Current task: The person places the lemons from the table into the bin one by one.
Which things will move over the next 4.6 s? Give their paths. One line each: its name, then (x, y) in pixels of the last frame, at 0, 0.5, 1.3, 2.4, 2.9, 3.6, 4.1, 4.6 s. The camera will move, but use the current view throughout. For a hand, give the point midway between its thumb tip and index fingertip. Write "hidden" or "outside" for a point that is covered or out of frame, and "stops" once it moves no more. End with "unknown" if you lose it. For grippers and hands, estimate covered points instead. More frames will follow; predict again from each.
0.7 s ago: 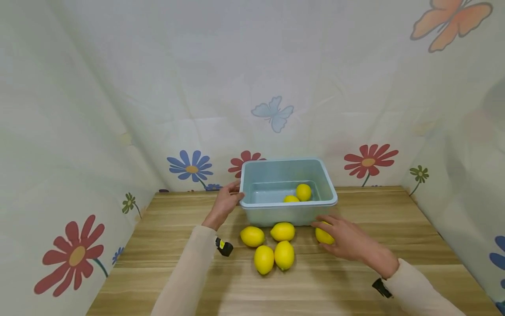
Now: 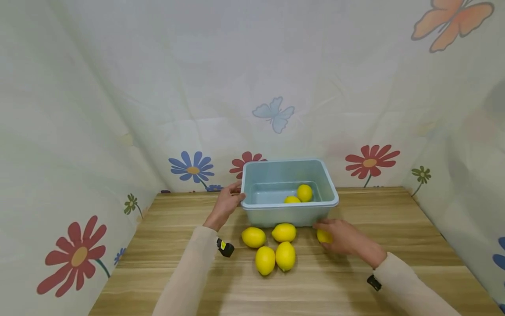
yellow lemon: (325, 235) (325, 237) (322, 239) (320, 220) (319, 206) (314, 188) (307, 177) (301, 169)
right hand: (311, 233) (311, 239) (308, 240) (306, 224) (304, 209) (299, 192) (293, 181) (289, 173)

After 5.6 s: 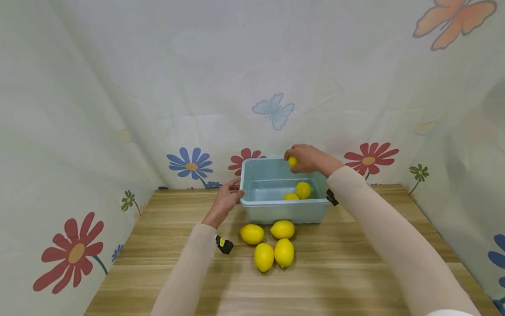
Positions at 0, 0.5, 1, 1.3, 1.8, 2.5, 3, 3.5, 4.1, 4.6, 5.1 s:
yellow lemon: (294, 162) (292, 162) (295, 172) (263, 199) stops
right hand: (282, 165) (282, 167) (282, 165) (280, 165) (278, 160) (291, 167) (313, 169) (327, 171) (328, 179) (323, 180) (322, 180)

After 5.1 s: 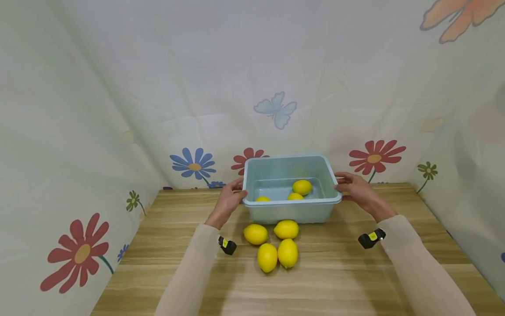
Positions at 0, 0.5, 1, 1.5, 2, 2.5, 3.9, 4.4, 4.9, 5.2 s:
yellow lemon: (267, 257) (267, 257) (267, 257) (267, 257) (267, 257) (267, 257) (267, 259) (267, 255) (266, 246) (266, 235)
left hand: (242, 183) (241, 184) (239, 186) (246, 203) (260, 230) (269, 249) (268, 258) (268, 257) (271, 244) (269, 234)

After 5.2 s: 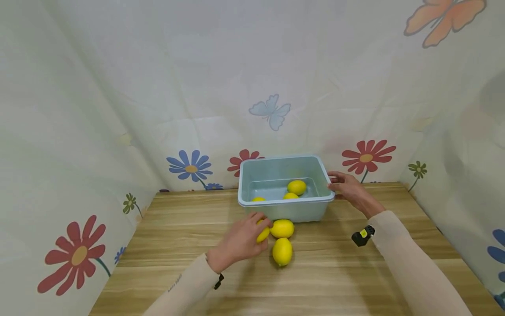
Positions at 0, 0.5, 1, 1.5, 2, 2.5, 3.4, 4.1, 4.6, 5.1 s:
yellow lemon: (262, 233) (258, 209) (263, 189) (264, 180) (264, 175) (267, 173) (264, 188) (281, 188) stops
left hand: (265, 232) (260, 208) (264, 190) (265, 183) (266, 178) (268, 177) (266, 175) (264, 178) (264, 181) (262, 188)

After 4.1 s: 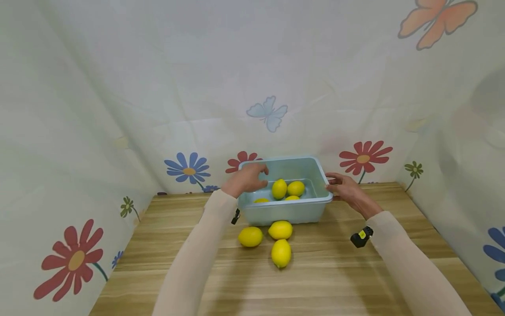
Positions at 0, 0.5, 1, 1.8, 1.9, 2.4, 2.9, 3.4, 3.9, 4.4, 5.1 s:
left hand: (262, 179) (262, 182) (260, 190) (255, 202) (255, 204) (255, 215) (257, 224) (257, 227) (255, 231) (255, 234) (259, 238)

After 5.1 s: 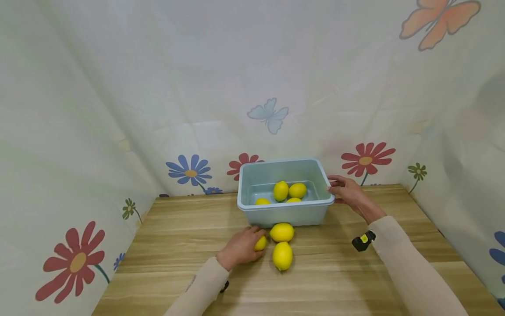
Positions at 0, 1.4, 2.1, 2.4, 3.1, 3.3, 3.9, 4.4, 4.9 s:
yellow lemon: (259, 242) (265, 237) (262, 210) (260, 198) (260, 176) (259, 174) (258, 170) (260, 174) (260, 174)
left hand: (260, 240) (267, 236) (264, 209) (262, 198) (260, 178) stops

